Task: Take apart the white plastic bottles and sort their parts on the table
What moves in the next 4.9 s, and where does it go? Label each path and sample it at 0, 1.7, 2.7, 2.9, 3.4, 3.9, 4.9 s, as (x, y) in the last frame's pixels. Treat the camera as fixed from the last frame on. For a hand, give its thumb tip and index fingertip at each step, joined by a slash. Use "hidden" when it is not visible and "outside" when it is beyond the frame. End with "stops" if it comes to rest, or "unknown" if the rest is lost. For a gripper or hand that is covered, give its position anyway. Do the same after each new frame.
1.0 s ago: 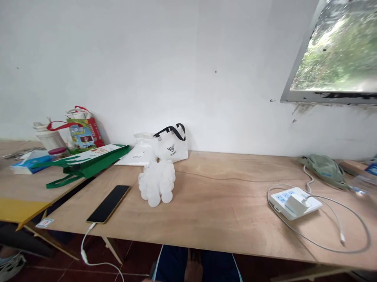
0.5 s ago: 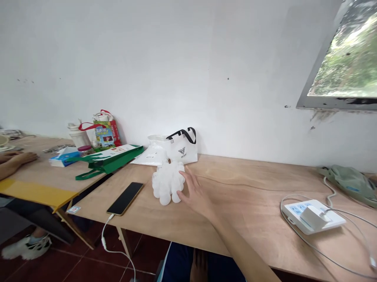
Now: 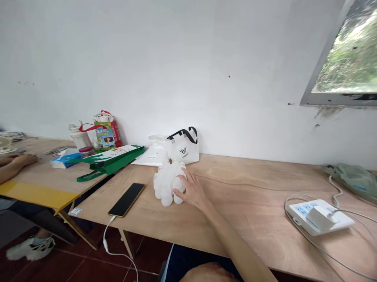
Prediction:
white plastic bottle: (178, 192) (222, 226) (218, 217) (218, 218) (217, 220) (215, 217) (207, 217)
white plastic bottle: hidden (215, 212) (207, 210) (206, 212) (204, 212) (202, 210) hidden
clear dome bottle cap: hidden (231, 218) (221, 201) (222, 202) (217, 204) (210, 211) (196, 210)
left hand: outside (221, 244)/(213, 197) (217, 225)/(213, 198) (215, 223)/(210, 198) (209, 214)/(210, 199) (214, 224)/(206, 190) (202, 211)/(200, 208)
right hand: (175, 190)/(177, 178) (225, 224)/(225, 211) (210, 216)/(212, 200) (209, 225)/(207, 204) (205, 222)/(206, 209) (205, 220)/(207, 213) (206, 227)/(201, 210)

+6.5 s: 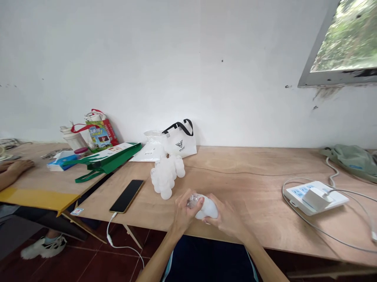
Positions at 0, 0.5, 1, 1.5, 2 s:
white plastic bottle: (208, 208) (222, 195) (230, 191) (238, 188) (239, 187)
white plastic bottle: hidden hidden (237, 187) (246, 184) (247, 184)
clear dome bottle cap: (194, 202) (210, 185) (204, 175) (209, 179) (212, 181)
small translucent nozzle tip: hidden hidden (220, 177) (230, 173) (233, 171)
left hand: (202, 196)/(197, 202) (217, 178)/(210, 190) (208, 169)/(205, 178) (212, 181)/(208, 180) (218, 183)/(209, 176)
right hand: (205, 219)/(205, 207) (221, 205)/(220, 194) (228, 194)/(231, 184) (238, 190)/(243, 179) (239, 188)/(245, 177)

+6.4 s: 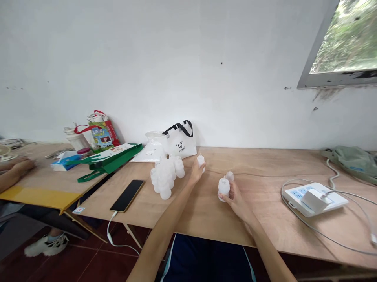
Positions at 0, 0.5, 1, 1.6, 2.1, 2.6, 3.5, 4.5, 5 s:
white plastic bottle: (223, 190) hidden hidden (228, 189) (227, 189) (220, 198) (215, 201) (224, 198) (225, 196)
white plastic bottle: (201, 164) (201, 165) (205, 177) (185, 184) (180, 184) (182, 188) stops
small translucent nozzle tip: (224, 180) hidden hidden (225, 172) (224, 173) (207, 183) (201, 183) (213, 189) (214, 186)
left hand: (206, 163)/(199, 155) (206, 175)/(200, 166) (208, 183)/(204, 175) (187, 187)/(183, 181) (187, 185)/(180, 177) (208, 186)/(212, 184) (207, 188)/(209, 184) (217, 188)/(221, 188) (218, 184)/(220, 185)

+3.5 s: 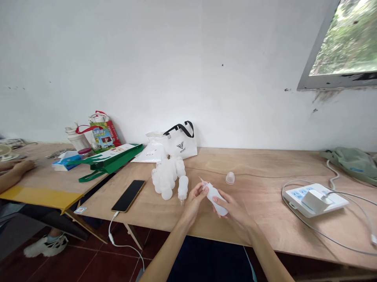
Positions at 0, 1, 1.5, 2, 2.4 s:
white plastic bottle: (217, 201) (225, 198) (227, 196) (234, 194) (231, 197)
small translucent nozzle tip: (203, 183) (215, 188) (216, 186) (208, 182) (203, 179)
left hand: (209, 188)/(211, 184) (219, 188)/(222, 188) (220, 184)/(222, 186) (205, 181)/(209, 174) (229, 193)/(232, 187)
right hand: (213, 196)/(208, 193) (217, 198)/(216, 194) (219, 195)/(219, 191) (225, 189)/(226, 189) (224, 198)/(230, 192)

